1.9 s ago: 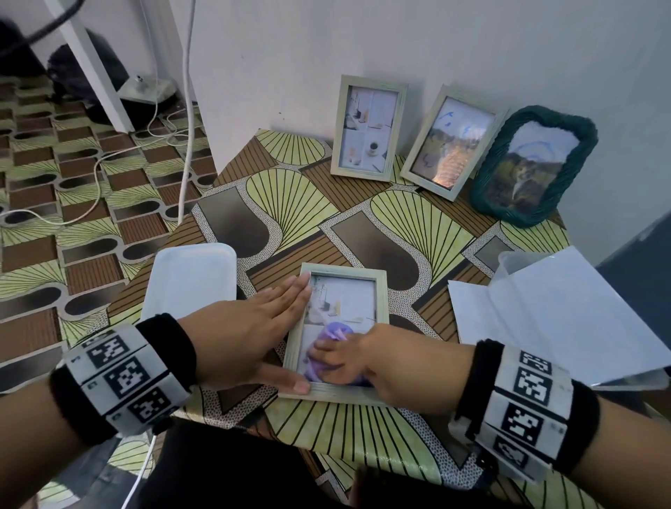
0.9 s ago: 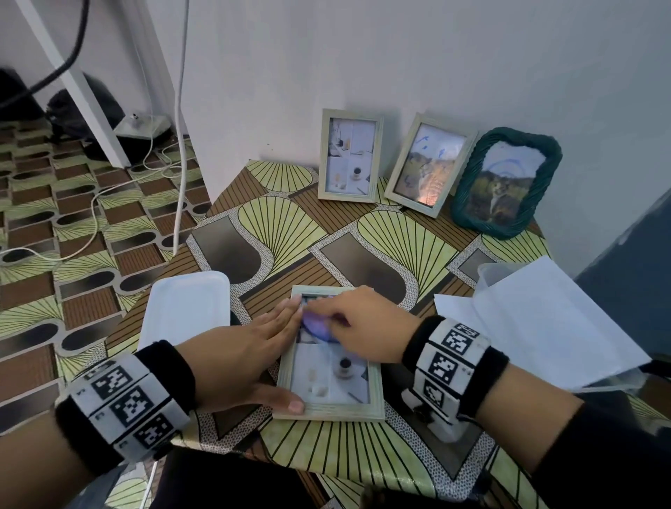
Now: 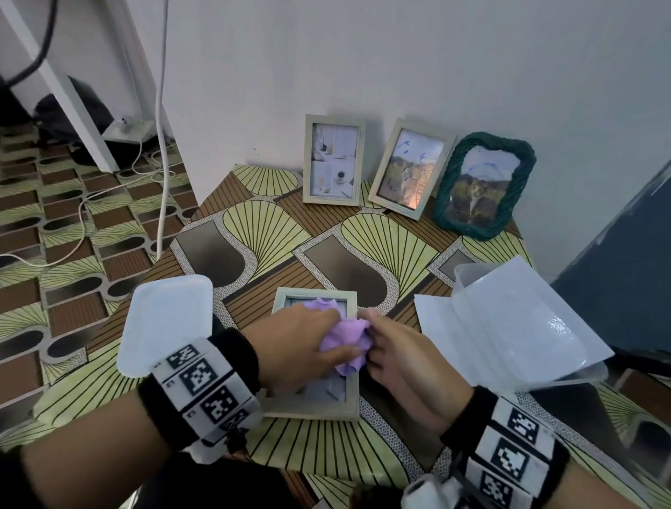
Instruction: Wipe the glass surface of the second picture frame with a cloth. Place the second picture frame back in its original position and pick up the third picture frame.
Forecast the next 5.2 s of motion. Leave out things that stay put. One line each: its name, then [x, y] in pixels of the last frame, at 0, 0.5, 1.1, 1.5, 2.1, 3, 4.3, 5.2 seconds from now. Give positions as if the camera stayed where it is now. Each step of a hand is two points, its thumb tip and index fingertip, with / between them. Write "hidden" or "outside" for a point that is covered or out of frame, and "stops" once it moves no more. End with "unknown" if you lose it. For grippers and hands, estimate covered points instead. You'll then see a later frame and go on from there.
purple cloth: [342, 334] [320, 348] [313, 314] [173, 305] [157, 332] stops
pale wooden frame with coffee picture: [312, 354] [312, 354] [307, 357] [308, 355] [309, 354] [326, 252] [254, 151] [253, 164]
left hand: [358, 348]/[336, 331] [334, 387]/[343, 316] [309, 340]/[332, 300] [167, 322]/[185, 294] [251, 315]/[252, 296] [263, 251]/[273, 205] [223, 146]/[214, 110] [227, 146]/[213, 131]
right hand: [368, 311]/[337, 317] [359, 311]/[333, 313] [342, 349]/[322, 321] [336, 344]/[329, 340] [355, 339]/[356, 346] [390, 217]/[369, 203] [287, 143]/[281, 125] [277, 146]/[279, 137]

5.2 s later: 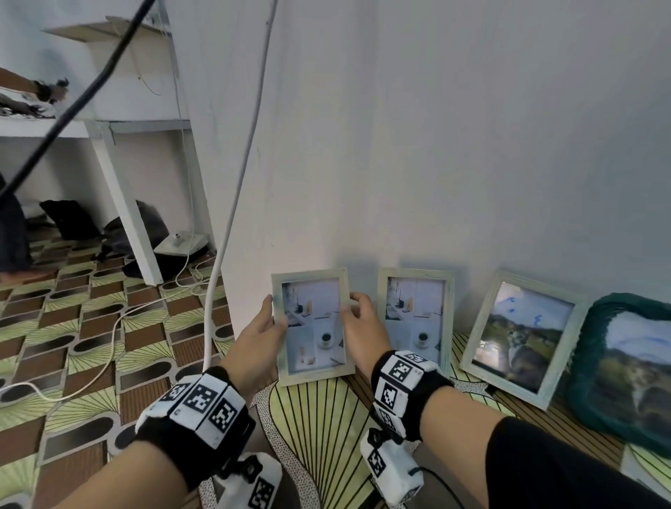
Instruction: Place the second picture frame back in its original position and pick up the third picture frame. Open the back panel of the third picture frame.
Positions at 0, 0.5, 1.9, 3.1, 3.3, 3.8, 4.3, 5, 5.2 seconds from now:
pale wooden frame with blue-marked glass: [523, 338] [523, 338] [591, 329] outside outside outside outside outside outside
cat photo with white back: [523, 338] [523, 338] [589, 329] outside outside outside hidden hidden hidden
left hand: [286, 314]/[270, 291] [377, 292]/[382, 288] [525, 340]/[525, 295] outside outside outside outside outside outside
right hand: [345, 306]/[346, 290] [473, 299]/[464, 296] outside/[665, 313] outside outside outside outside outside outside

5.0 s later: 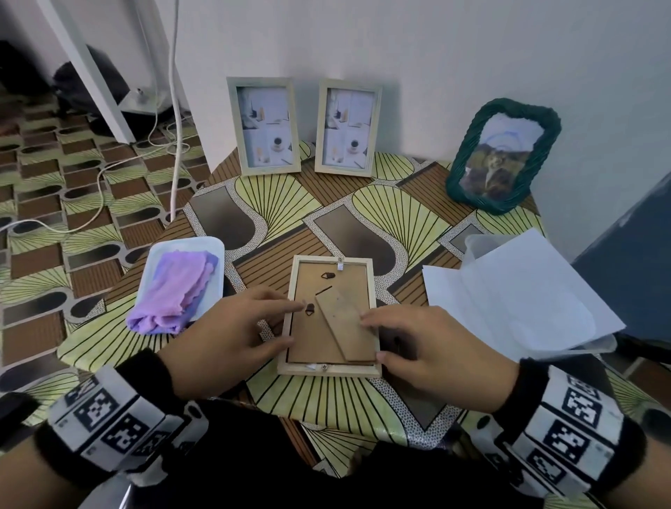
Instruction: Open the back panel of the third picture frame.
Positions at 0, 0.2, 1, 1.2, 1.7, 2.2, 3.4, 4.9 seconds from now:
left hand: [295, 337]/[310, 301] [304, 348]/[311, 299] [290, 375]/[316, 355] [300, 369]/[313, 362] [312, 372]/[317, 365] [303, 301]/[305, 278] [293, 279]/[297, 282] [290, 284]/[292, 285]
right hand: [378, 354]/[360, 327] [377, 341]/[362, 319] [362, 340]/[357, 314] [363, 342]/[358, 315] [361, 342]/[358, 315] [359, 324]/[358, 303] [368, 314]/[379, 315] [400, 315]/[398, 312]

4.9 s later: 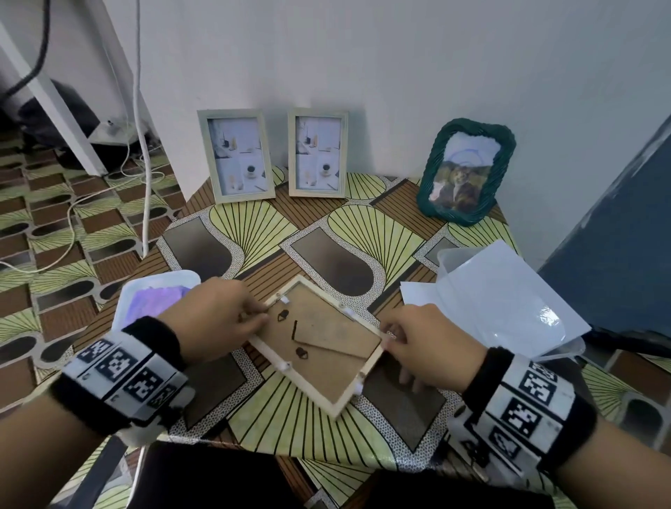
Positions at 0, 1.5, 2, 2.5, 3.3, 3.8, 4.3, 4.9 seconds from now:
pale wooden frame with blue-marked glass: [317, 343] [316, 338] [316, 340] [317, 340] [316, 341] [322, 340] [321, 352] [327, 355]
brown back panel with stand: [317, 342] [307, 337] [306, 338] [302, 344] [296, 343] [308, 347] [305, 356] [324, 352]
left hand: [268, 313]/[271, 314] [264, 317]/[264, 306] [252, 360]/[259, 340] [252, 357]/[260, 333] [275, 370]/[274, 317] [281, 449]/[265, 394] [287, 356]/[273, 302] [305, 375]/[343, 332]
right hand: [380, 335]/[379, 332] [360, 353]/[362, 320] [368, 356]/[373, 339] [370, 360]/[382, 338] [333, 380]/[332, 377] [333, 316]/[338, 304] [360, 364]/[387, 370] [368, 377]/[367, 356]

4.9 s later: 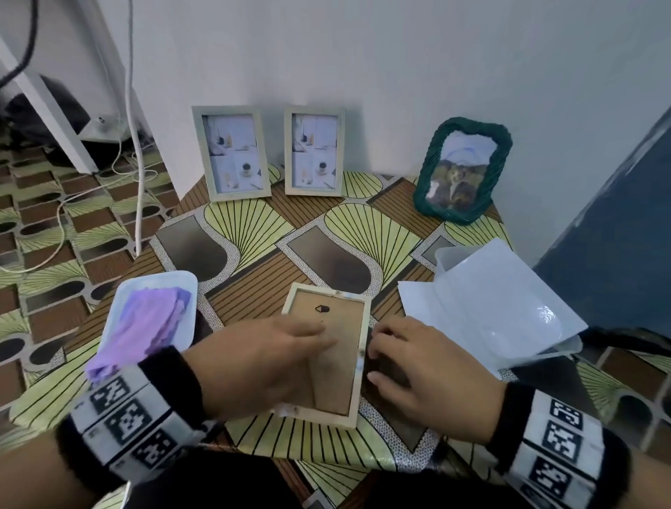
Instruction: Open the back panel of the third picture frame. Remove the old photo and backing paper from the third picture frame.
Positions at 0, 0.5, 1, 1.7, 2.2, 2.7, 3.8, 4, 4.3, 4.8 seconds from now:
brown back panel with stand: [325, 353] [324, 353] [304, 312] [235, 336] [250, 369] stops
left hand: [303, 375]/[342, 332] [315, 385]/[348, 340] [302, 291]/[320, 267] [216, 354]/[257, 291] [241, 360]/[277, 303] [307, 315]/[301, 297] [314, 320]/[298, 299] [313, 319]/[300, 298] stops
right hand: [367, 377]/[366, 356] [366, 359]/[358, 312] [353, 361]/[355, 308] [359, 362]/[347, 320] [359, 358]/[362, 334] [344, 337]/[358, 306] [344, 342]/[358, 302] stops

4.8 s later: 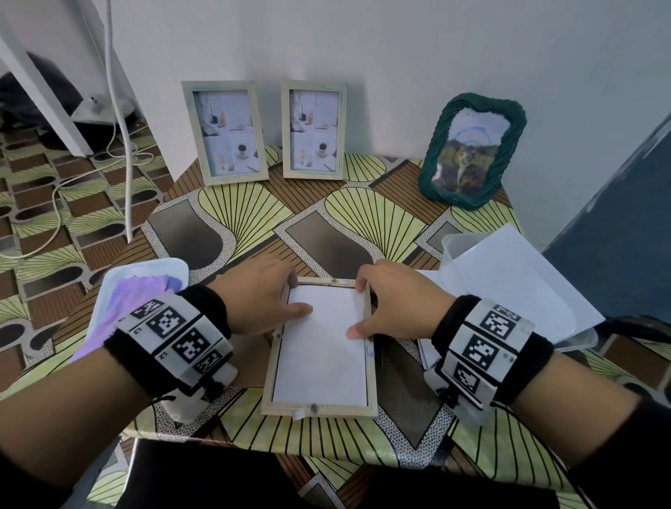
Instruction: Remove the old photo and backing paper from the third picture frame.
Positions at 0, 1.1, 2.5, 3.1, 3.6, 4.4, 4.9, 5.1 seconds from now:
cat photo with white back: [321, 346] [329, 277] [528, 302] [505, 300] [532, 281] [443, 253] [357, 322] [351, 340]
left hand: [314, 304]/[298, 285] [305, 239]/[299, 223] [469, 246]/[442, 209] [479, 311]/[452, 242] [488, 312]/[484, 241] [316, 298]/[321, 266] [285, 381]/[282, 306] [287, 383]/[282, 310]
right hand: [345, 336]/[360, 292] [494, 333]/[479, 294] [569, 288]/[557, 283] [557, 291]/[562, 300] [623, 231]/[615, 250] [488, 270]/[489, 255] [371, 349]/[370, 320] [369, 372]/[366, 342]

